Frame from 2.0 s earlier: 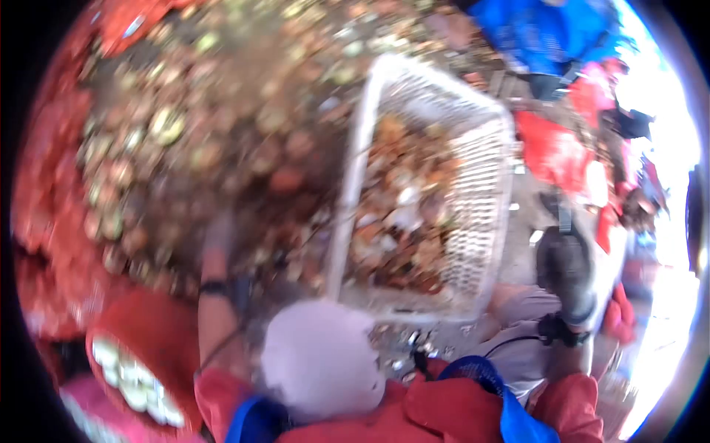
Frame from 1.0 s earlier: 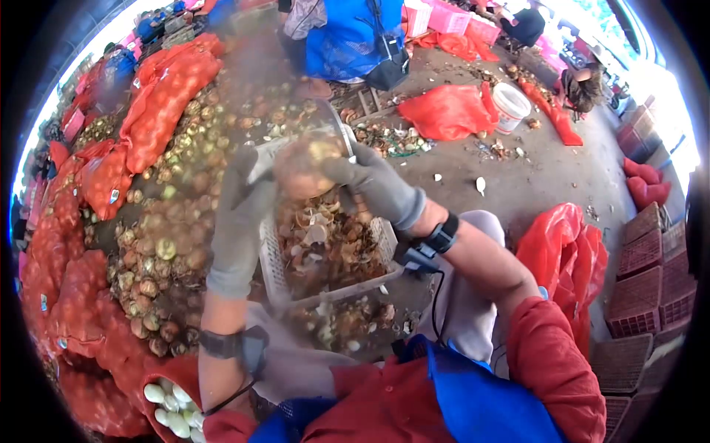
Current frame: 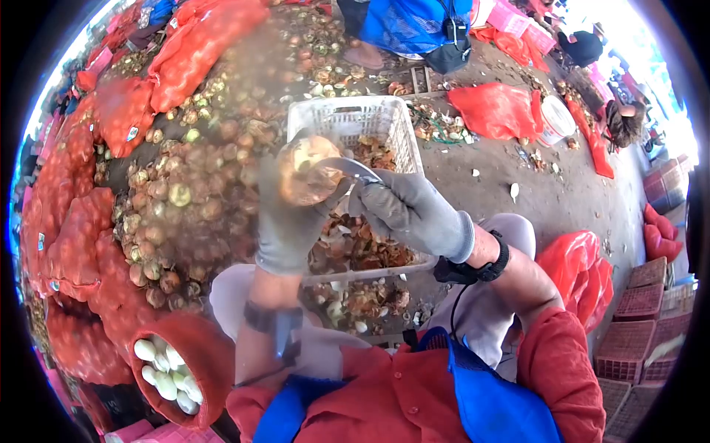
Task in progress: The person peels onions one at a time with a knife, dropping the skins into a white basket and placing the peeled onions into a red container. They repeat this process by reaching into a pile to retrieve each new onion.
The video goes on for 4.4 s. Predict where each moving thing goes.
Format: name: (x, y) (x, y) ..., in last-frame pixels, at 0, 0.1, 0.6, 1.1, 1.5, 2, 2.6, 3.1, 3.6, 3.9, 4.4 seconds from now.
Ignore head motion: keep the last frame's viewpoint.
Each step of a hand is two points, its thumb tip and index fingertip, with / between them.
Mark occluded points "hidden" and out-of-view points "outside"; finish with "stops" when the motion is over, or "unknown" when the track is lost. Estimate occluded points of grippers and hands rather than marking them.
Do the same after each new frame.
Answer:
curved peeling knife: (355, 169) (352, 177) (355, 187) (367, 159) (380, 136) (414, 113) (345, 190) (376, 167) (374, 179) (389, 165) (375, 195)
yellow-brown onion: (308, 171) (313, 172) (327, 170) (308, 158) (352, 157) (313, 162) (327, 179) (345, 203) (341, 196) (344, 196) (332, 172)
left hand: (305, 160)/(315, 134) (311, 165)/(316, 137) (293, 155)/(323, 138) (309, 153)/(294, 126) (317, 157)/(341, 127) (333, 176)/(306, 134) (346, 193)/(342, 159) (358, 223)/(346, 167) (352, 209)/(339, 163) (355, 218)/(338, 163) (331, 182)/(318, 141)
right hand: (361, 192)/(356, 210) (361, 195)/(359, 205) (355, 205)/(350, 224) (359, 194)/(371, 194) (366, 163)/(356, 144) (394, 159)/(391, 159) (385, 196)/(376, 183) (405, 176)/(398, 165) (389, 181)/(387, 169) (397, 175)/(398, 166) (380, 208)/(370, 209)

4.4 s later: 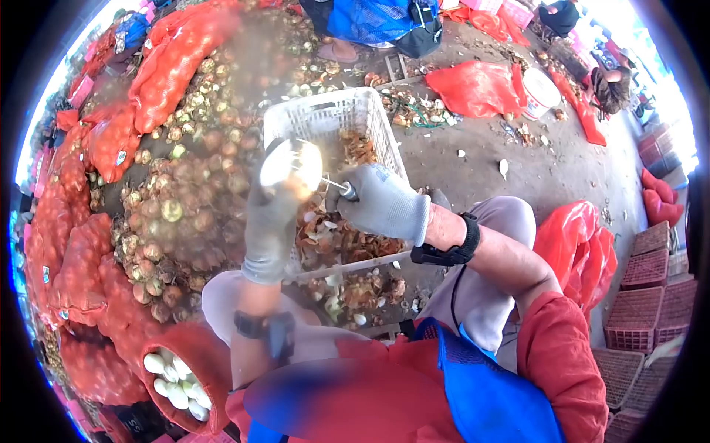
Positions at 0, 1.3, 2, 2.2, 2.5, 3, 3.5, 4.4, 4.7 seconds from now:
curved peeling knife: (337, 186) (341, 131) (352, 144) (358, 134) (340, 153) (346, 180) (383, 104) (397, 104) (357, 142)
yellow-brown onion: (292, 169) (308, 173) (304, 160) (266, 158) (302, 174) (304, 182) (303, 170) (316, 188) (290, 180)
left hand: (291, 180)/(276, 142) (304, 183)/(283, 139) (298, 153)/(317, 139) (283, 154)/(287, 139) (302, 164)/(303, 133) (329, 182)/(309, 146) (269, 175)/(304, 147) (330, 214)/(299, 144) (288, 209)/(281, 144)
right hand: (343, 199)/(334, 201) (342, 164)/(337, 141) (347, 174)/(334, 154) (349, 168)/(342, 146) (333, 176)/(323, 136) (340, 205)/(329, 151) (363, 153)/(347, 141) (377, 155)/(358, 136) (382, 152)/(375, 139)

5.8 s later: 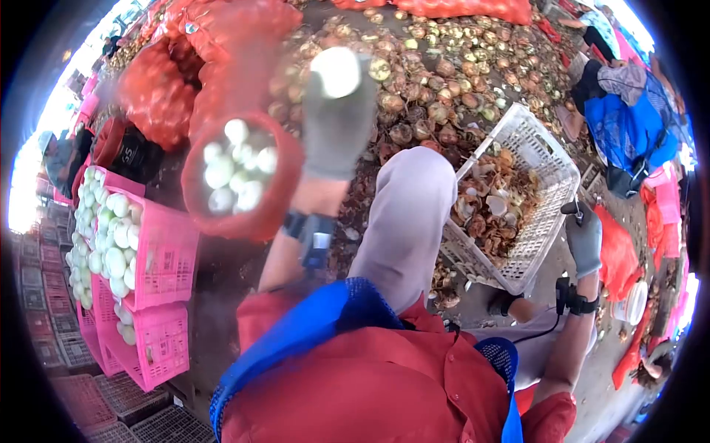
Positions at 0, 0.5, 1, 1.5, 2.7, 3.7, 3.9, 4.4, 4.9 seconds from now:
curved peeling knife: (578, 206) (586, 189) (587, 175) (557, 178) (574, 173) hidden hidden (587, 170) (585, 186)
reddish-brown onion: hidden hidden hidden (440, 126) (549, 140) (571, 156) (578, 150) (556, 159) (566, 175)
left hand: (303, 73)/(340, 51) (352, 100)/(358, 96) (436, 149)/(440, 137) (446, 139)/(448, 128) (544, 108)/(555, 123) (569, 155)/(573, 133) (583, 170)/(587, 131) (558, 129)/(567, 149) (571, 197)/(562, 159)
right hand: (574, 216)/(567, 209) (578, 205)/(571, 195) (568, 192)/(559, 179) (549, 178)/(551, 164) (573, 190)/(560, 183) (538, 203)/(543, 196) (580, 185)/(575, 200) (561, 183)/(592, 149) (571, 197)/(587, 162)

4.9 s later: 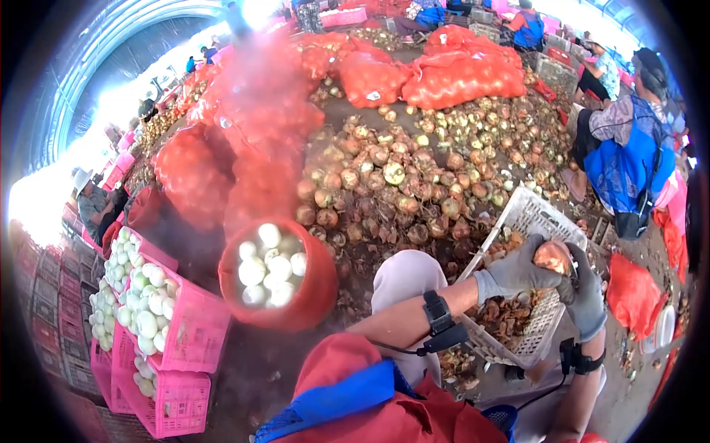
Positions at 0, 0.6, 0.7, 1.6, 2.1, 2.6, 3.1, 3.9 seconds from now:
curved peeling knife: (570, 264) hidden hidden (568, 246) (570, 256) (573, 262) (551, 271) hidden
reddish-brown onion: (552, 258) (545, 278) (548, 267) (546, 250) (542, 264) (544, 243) (547, 263) (532, 292)
left hand: (557, 279)/(551, 242) (540, 275)/(555, 258) (536, 270)/(551, 261) (543, 234)/(548, 231) (540, 253)/(539, 232) (551, 244)/(559, 250) (548, 270)/(554, 251) (536, 276)/(545, 281)
right hand: (554, 280)/(573, 239) (575, 267)/(574, 258) (592, 262)/(579, 264) (547, 261)/(558, 243) (554, 275)/(546, 266) (557, 273)/(563, 257) (562, 288)/(561, 281) (555, 275)/(558, 265)

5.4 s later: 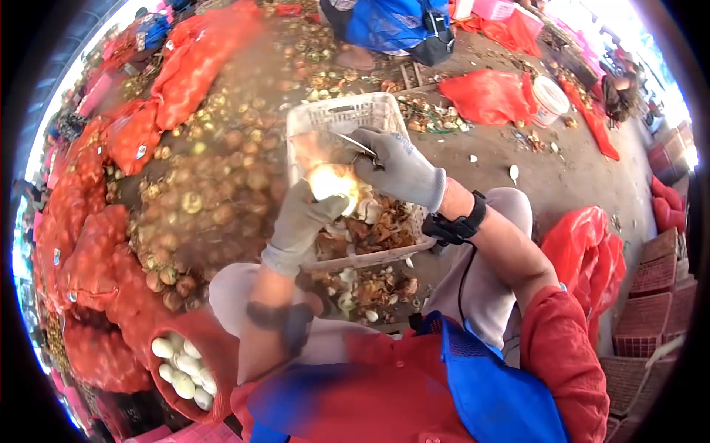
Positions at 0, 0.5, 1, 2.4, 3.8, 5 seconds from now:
reddish-brown onion: (332, 188) (325, 173) (342, 191) (292, 162) stops
left hand: (340, 196)/(335, 167) (335, 183)/(324, 151) (353, 201)/(343, 165) (291, 173)/(302, 165) (273, 164)/(305, 139) (314, 168)/(294, 146)
right hand: (361, 158)/(346, 149) (351, 175)/(340, 140) (366, 163)/(356, 146) (336, 153)/(311, 128) (321, 180)/(310, 128) (338, 150)/(329, 131)

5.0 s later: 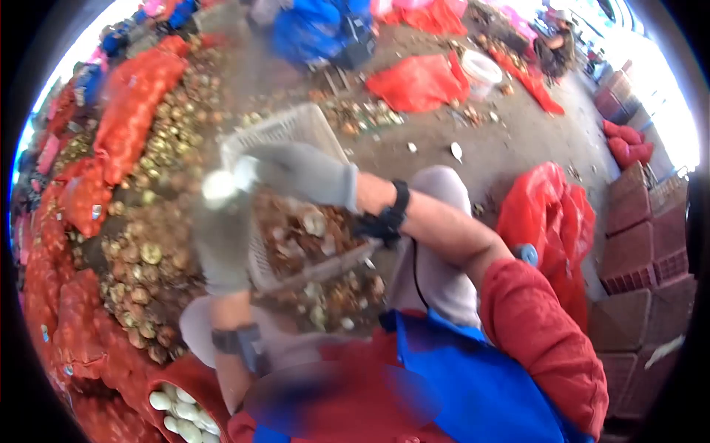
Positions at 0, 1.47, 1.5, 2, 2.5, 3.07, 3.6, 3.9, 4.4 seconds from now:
curved peeling knife: hidden (249, 169) (248, 160) (288, 146) (271, 171) (267, 164) (255, 164) (265, 151) (257, 171)
reddish-brown onion: (221, 188) (257, 202) (255, 200) (114, 351) hidden hidden hidden hidden hidden
left hand: (244, 193)/(222, 176) (265, 215)/(249, 175) (265, 216)/(248, 176) (118, 345)/(102, 337) (169, 330)/(160, 323) (205, 270)/(194, 266) (238, 227)/(234, 216) (243, 226)/(238, 217) (222, 235)/(224, 233)
right hand: (259, 171)/(250, 154) (277, 180)/(260, 159) (278, 174)/(261, 156) (284, 167)/(272, 152) (272, 185)/(265, 172) (269, 180)/(259, 167) (259, 180)/(250, 173) (271, 175)/(260, 166) (264, 179)/(251, 165)

